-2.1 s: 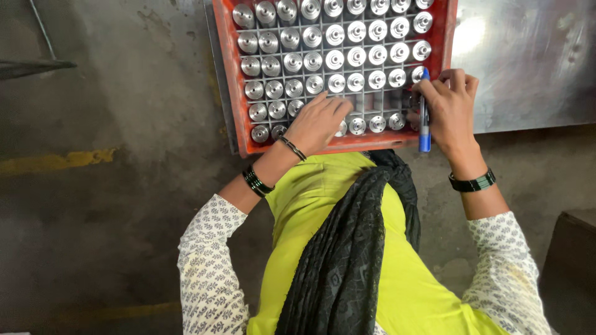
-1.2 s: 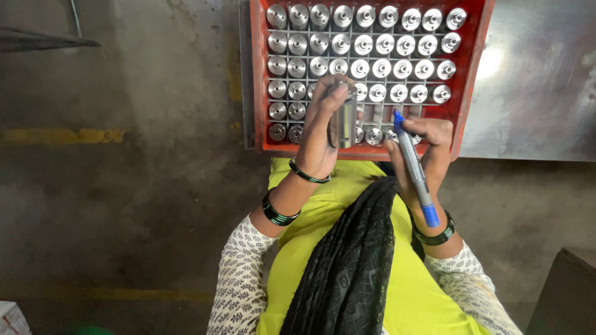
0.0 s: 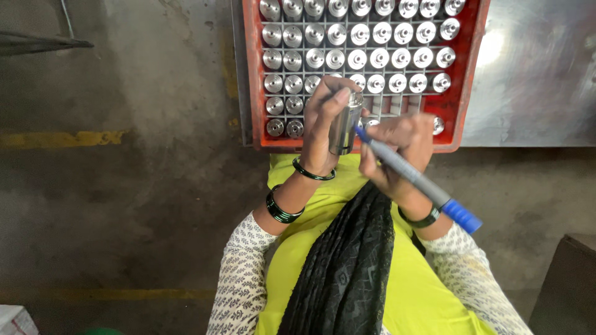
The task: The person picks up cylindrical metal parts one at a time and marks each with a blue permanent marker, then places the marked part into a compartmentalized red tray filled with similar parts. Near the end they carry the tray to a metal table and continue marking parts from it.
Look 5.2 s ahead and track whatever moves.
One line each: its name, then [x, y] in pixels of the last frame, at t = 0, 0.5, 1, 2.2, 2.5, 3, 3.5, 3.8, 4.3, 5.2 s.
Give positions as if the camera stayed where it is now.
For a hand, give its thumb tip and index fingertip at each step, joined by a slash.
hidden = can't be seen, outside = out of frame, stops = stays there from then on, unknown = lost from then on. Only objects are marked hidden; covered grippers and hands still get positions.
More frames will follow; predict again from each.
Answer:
blue and grey marker: [418, 180] [419, 182] [461, 180] [457, 133] [418, 133] [406, 140] [394, 137] [395, 127] [458, 155] [447, 142]
steel cylindrical part: [346, 123] [350, 119] [357, 114] [371, 106] [375, 109] [342, 32] hidden hidden hidden hidden
steel cylindrical part: [372, 126] [372, 126] [372, 126] [372, 126] [372, 126] [372, 126] [372, 126] [382, 122] [353, 92] [355, 106]
left hand: [339, 92]/[351, 92] [341, 81]/[357, 84] [342, 70]/[367, 82] [366, 79]/[380, 81] [365, 79]/[388, 81] outside/[343, 7] unknown
right hand: [363, 141]/[377, 134] [371, 140]/[386, 134] [392, 145]/[413, 138] [424, 111]/[443, 110] [392, 134]/[409, 113] [382, 141]/[399, 120] [371, 140]/[390, 118] [370, 135]/[392, 111] [432, 148]/[447, 115] [414, 115]/[437, 102]

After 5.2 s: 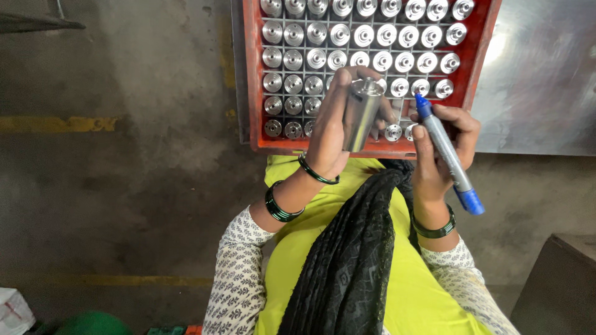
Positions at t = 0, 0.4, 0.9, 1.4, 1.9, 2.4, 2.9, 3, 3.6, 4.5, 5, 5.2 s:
blue and grey marker: [448, 154] [469, 159] [427, 187] [425, 191] [471, 172] [410, 146] [427, 177] [423, 187] [453, 172] [480, 169] [437, 193] [416, 202]
steel cylindrical part: [361, 116] [356, 116] [358, 124] [359, 121] [389, 114] hidden hidden hidden hidden hidden hidden hidden
steel cylindrical part: [393, 132] [393, 132] [393, 132] [393, 132] [393, 132] [390, 132] [382, 124] [362, 124] [356, 122] [368, 131] [368, 133] [367, 129]
left hand: [342, 77]/[377, 78] [335, 78]/[368, 80] [357, 92]/[365, 91] [353, 88]/[364, 90] [398, 114]/[392, 94] [367, 124]/[389, 113] [358, 100]/[382, 98] [351, 96]/[380, 98] [340, 84]/[375, 91] [358, 94]/[377, 103] [360, 97]/[372, 104] [363, 98]/[370, 100]
right hand: [418, 125]/[441, 114] [419, 136]/[435, 124] [379, 145]/[389, 139] [381, 151]/[393, 146] [441, 142]/[464, 137] [389, 144]/[408, 126] [380, 164]/[418, 159] [375, 184]/[406, 169] [405, 145]/[426, 132] [424, 145]/[439, 135] [392, 151]/[406, 145] [374, 161]/[392, 155]

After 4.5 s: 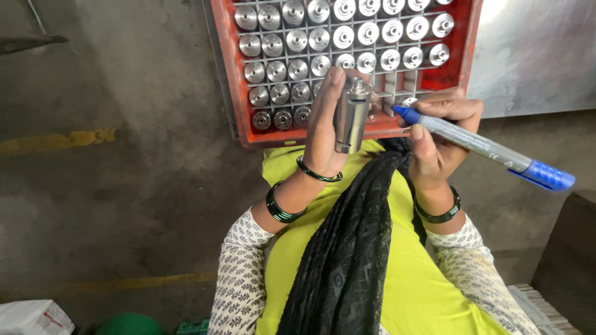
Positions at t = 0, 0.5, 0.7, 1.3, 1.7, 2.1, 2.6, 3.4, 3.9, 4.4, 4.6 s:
blue and grey marker: [482, 147] [433, 180] [410, 192] [519, 169] [538, 121] [431, 121] [432, 116] [440, 168] [434, 173] [427, 186] [500, 157]
steel cylindrical part: [352, 116] [351, 119] [349, 114] [358, 113] [398, 96] [393, 93] [387, 89] [391, 83] stops
steel cylindrical part: [410, 103] [410, 103] [410, 103] [410, 103] [410, 103] [410, 103] [414, 106] [343, 104] [351, 107] [362, 106] [401, 87]
left hand: [335, 76]/[359, 83] [337, 79]/[353, 86] [340, 80]/[351, 81] [346, 72]/[364, 79] [408, 107]/[412, 86] [391, 115]/[400, 106] [391, 91]/[387, 73] [339, 70]/[353, 66] [341, 66]/[357, 69] [351, 63]/[371, 70] [411, 90]/[404, 73]
right hand: [415, 126]/[432, 111] [379, 136]/[393, 128] [361, 150]/[378, 141] [451, 123]/[484, 112] [535, 86]/[541, 78] [413, 114]/[426, 96] [398, 116]/[428, 91] [379, 129]/[395, 118] [373, 134]/[390, 126] [381, 140]/[397, 134] [460, 118]/[491, 108]

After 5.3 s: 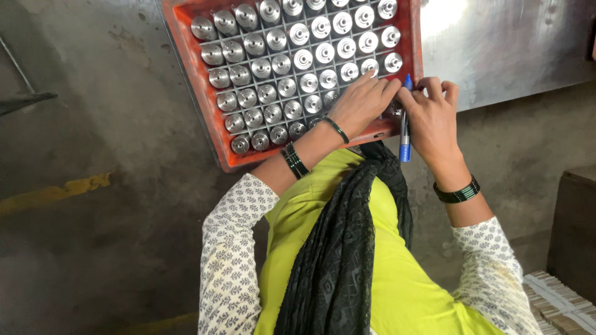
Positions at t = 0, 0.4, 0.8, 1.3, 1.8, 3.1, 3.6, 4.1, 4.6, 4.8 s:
blue and grey marker: [406, 119] [424, 110] [419, 149] [409, 164] [396, 175] [420, 97] [428, 95] [430, 119] [384, 172] [395, 167]
steel cylindrical part: [397, 111] [402, 100] [325, 111] [321, 117] [321, 123] [405, 80] [401, 88] [387, 87] stops
steel cylindrical part: hidden hidden hidden hidden hidden hidden [326, 126] [292, 91] [297, 116] [295, 112]
left hand: [385, 97]/[394, 83] [352, 88]/[354, 72] [311, 77]/[329, 79] [332, 91]/[330, 84] [320, 85]/[329, 85] [330, 128]/[344, 114] [325, 127]/[339, 113] [278, 65]/[307, 58] [305, 83]/[313, 82] [295, 79]/[310, 78]
right hand: [406, 105]/[403, 95] [398, 122]/[411, 90] [391, 148]/[396, 109] [356, 131]/[368, 125] [351, 138]/[361, 133] [395, 88]/[415, 80] [394, 86]/[422, 80] [402, 100]/[425, 76] [335, 134]/[345, 129] [332, 137]/[348, 124]

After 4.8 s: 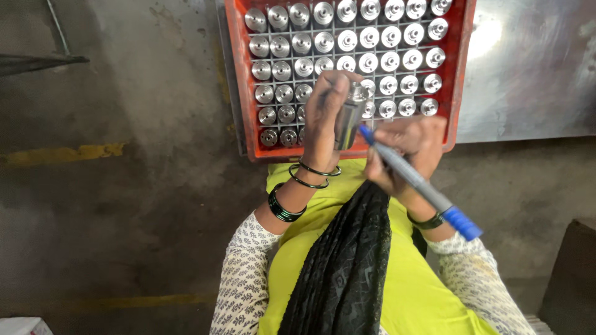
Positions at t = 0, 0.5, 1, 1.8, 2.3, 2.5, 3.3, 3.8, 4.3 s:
blue and grey marker: [419, 182] [417, 168] [426, 134] [441, 136] [437, 149] [422, 162] [401, 186] [411, 170] [438, 143]
steel cylindrical part: [349, 117] [352, 116] [382, 139] [430, 128] [425, 131] stops
steel cylindrical part: hidden hidden hidden [332, 137] [328, 107] [339, 113] [342, 125] [355, 129] [418, 124]
left hand: [340, 86]/[352, 88] [332, 80]/[353, 87] [378, 103]/[375, 86] [330, 135]/[342, 127] [315, 85]/[338, 78] [330, 89]/[343, 87] [337, 93]/[348, 96] [350, 93]/[351, 85] [304, 145]/[319, 129]
right hand: [364, 145]/[382, 136] [370, 135]/[384, 127] [387, 124]/[414, 109] [418, 122]/[435, 119] [412, 130]/[434, 111] [377, 138]/[395, 128] [363, 152]/[378, 147] [376, 148]/[396, 137] [408, 125]/[439, 119]

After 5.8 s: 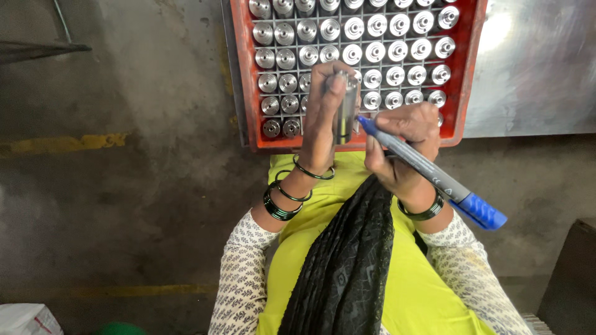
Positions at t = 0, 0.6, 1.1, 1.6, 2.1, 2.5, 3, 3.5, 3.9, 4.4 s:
blue and grey marker: [430, 172] [405, 186] [418, 191] [547, 148] [534, 142] [527, 131] [528, 131] [481, 154] [450, 159] [438, 169]
steel cylindrical part: [345, 110] [343, 116] [352, 116] [394, 127] [390, 121] [390, 121] [390, 121] [390, 121] hidden hidden
steel cylindrical part: [292, 128] [292, 128] [292, 128] [292, 128] [292, 128] [293, 124] [298, 117] [357, 100] [361, 109] [364, 111]
left hand: [335, 84]/[347, 74] [336, 82]/[347, 82] [351, 86]/[353, 87] [396, 139]/[396, 118] [389, 135]/[385, 110] [306, 136]/[293, 108] [283, 116]/[270, 96] [346, 57]/[371, 70] [359, 72]/[362, 76] [352, 68]/[366, 75]
right hand: [373, 134]/[385, 125] [359, 141]/[373, 135] [372, 150]/[391, 145] [507, 111]/[521, 110] [490, 109]/[503, 105] [476, 103]/[489, 102] [482, 103]/[497, 101] [415, 127]/[437, 119] [385, 123]/[404, 115] [387, 131]/[402, 124]

